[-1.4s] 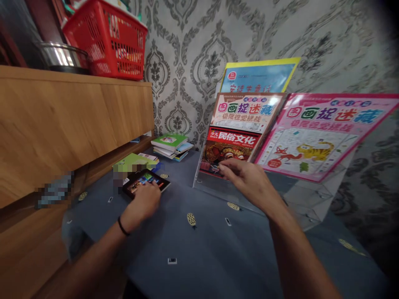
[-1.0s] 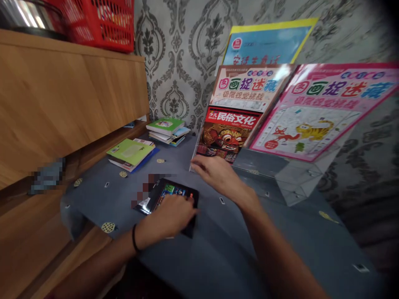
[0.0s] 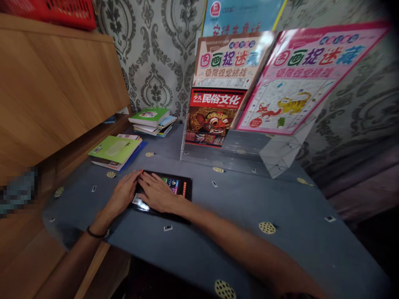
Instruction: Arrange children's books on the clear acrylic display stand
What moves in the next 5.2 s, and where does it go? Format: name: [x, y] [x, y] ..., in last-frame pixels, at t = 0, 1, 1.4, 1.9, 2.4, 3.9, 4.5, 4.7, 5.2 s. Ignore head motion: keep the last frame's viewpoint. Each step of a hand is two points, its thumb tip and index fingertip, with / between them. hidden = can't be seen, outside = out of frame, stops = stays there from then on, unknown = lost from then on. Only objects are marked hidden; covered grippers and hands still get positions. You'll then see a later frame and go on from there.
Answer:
red and black Great Wall book (名胜典故): [162, 195] [161, 195] [159, 195] [162, 196] [161, 195] [179, 196] stops
left hand: [136, 181]/[142, 173] [137, 180]/[143, 175] [137, 181]/[144, 174] [143, 191]/[148, 183] [157, 219]/[163, 197] [152, 188]/[147, 194] [154, 193]/[157, 184] [155, 193]/[157, 186] [156, 188]/[157, 188]
right hand: [136, 196]/[137, 180] [135, 226]/[128, 208] [151, 247]/[139, 230] [182, 209]/[176, 188] [182, 199]/[178, 183] [184, 173]/[185, 176] [144, 190]/[142, 177] [147, 187]/[147, 173] [178, 176]/[174, 166]

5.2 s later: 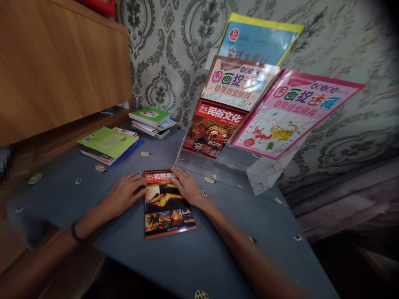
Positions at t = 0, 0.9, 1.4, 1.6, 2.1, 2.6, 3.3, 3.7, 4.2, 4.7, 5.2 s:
red and black Great Wall book (名胜典故): [167, 201] [165, 201] [167, 200] [166, 201] [166, 202] [168, 203] [168, 202] [172, 205] [171, 180] [184, 153] [219, 114]
left hand: [149, 188]/[149, 188] [164, 172]/[169, 174] [164, 171]/[169, 174] [165, 171]/[169, 174] [164, 171]/[169, 173] [164, 170]/[168, 173] [154, 188]/[152, 174] [162, 188]/[158, 178] [163, 161]/[160, 156] [172, 130]/[168, 128] [196, 97]/[196, 104]
right hand: [172, 179]/[168, 169] [195, 228]/[182, 216] [144, 286]/[139, 240] [180, 260]/[172, 225] [184, 234]/[176, 214] [170, 182]/[165, 174] [173, 182]/[169, 174] [177, 179]/[176, 168] [192, 166]/[180, 173] [202, 145]/[193, 149] [243, 120]/[233, 119]

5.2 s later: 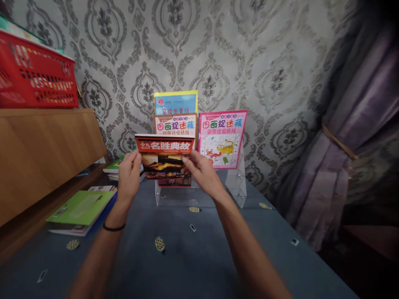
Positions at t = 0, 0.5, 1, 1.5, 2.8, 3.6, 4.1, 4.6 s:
red and black Great Wall book (名胜典故): [165, 158] [177, 154] [176, 159] stops
left hand: [141, 152]/[146, 155] [155, 153]/[155, 148] [157, 159]/[157, 155] [156, 162]/[158, 157] [162, 159]/[158, 141] [164, 153]/[163, 141] [162, 152]/[164, 136] [160, 153]/[160, 136]
right hand: [181, 157]/[177, 157] [192, 153]/[190, 153] [189, 157]/[189, 158] [191, 158]/[190, 157] stops

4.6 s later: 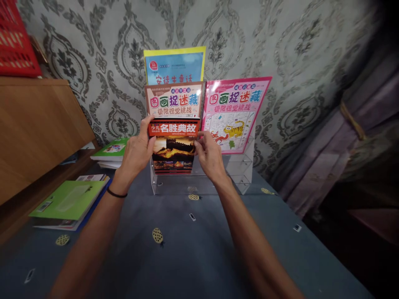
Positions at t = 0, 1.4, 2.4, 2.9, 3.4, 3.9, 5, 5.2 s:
left hand: [154, 139]/[152, 116] [148, 146]/[150, 141] [150, 144]/[153, 138] [151, 145]/[154, 141] [150, 142]/[151, 144] [149, 143]/[153, 142] [150, 137]/[152, 122] [150, 138]/[152, 122]
right hand: [195, 143]/[193, 138] [192, 145]/[189, 145] [188, 144]/[190, 146] [189, 148]/[192, 153] [188, 151]/[192, 150] [188, 152]/[192, 151] [191, 149]/[192, 146] [191, 150]/[191, 147]

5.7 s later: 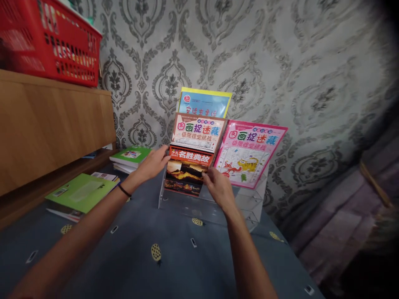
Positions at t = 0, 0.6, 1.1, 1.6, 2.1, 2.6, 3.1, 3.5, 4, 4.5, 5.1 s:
left hand: [169, 157]/[171, 155] [166, 158]/[169, 154] [160, 167]/[163, 160] [159, 167]/[165, 162] [157, 168]/[164, 162] [159, 170]/[166, 163] [158, 170]/[164, 163] [161, 147]/[167, 144] [162, 135]/[173, 138] [161, 138]/[171, 141] [165, 136]/[172, 135]
right hand: [204, 174]/[203, 175] [203, 175]/[203, 173] [205, 175]/[205, 173] [197, 178]/[203, 183] [178, 221]/[182, 230] [181, 221]/[184, 230] [182, 223]/[183, 231] [181, 223]/[183, 231] [181, 223]/[183, 232] [199, 192]/[206, 184] [222, 152]/[216, 152]

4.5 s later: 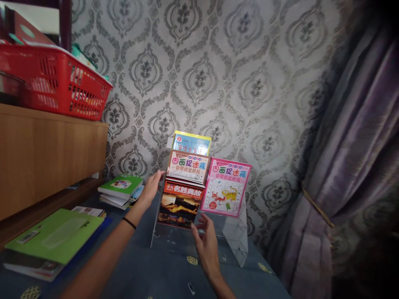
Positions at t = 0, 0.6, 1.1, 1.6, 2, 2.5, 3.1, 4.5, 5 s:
left hand: [160, 170]/[166, 172] [163, 168]/[168, 166] [157, 168]/[163, 164] [157, 169]/[163, 166] [155, 179]/[157, 177] [158, 190]/[158, 187] [148, 213]/[147, 210] [140, 221]/[140, 220] [140, 222]/[139, 221]
right hand: [194, 223]/[199, 215] [212, 185]/[205, 183] [209, 175]/[208, 174] [208, 182]/[207, 180] [207, 203]/[202, 198] [207, 215]/[201, 208] [208, 221]/[203, 210] [217, 162]/[209, 158] [218, 162]/[210, 156]

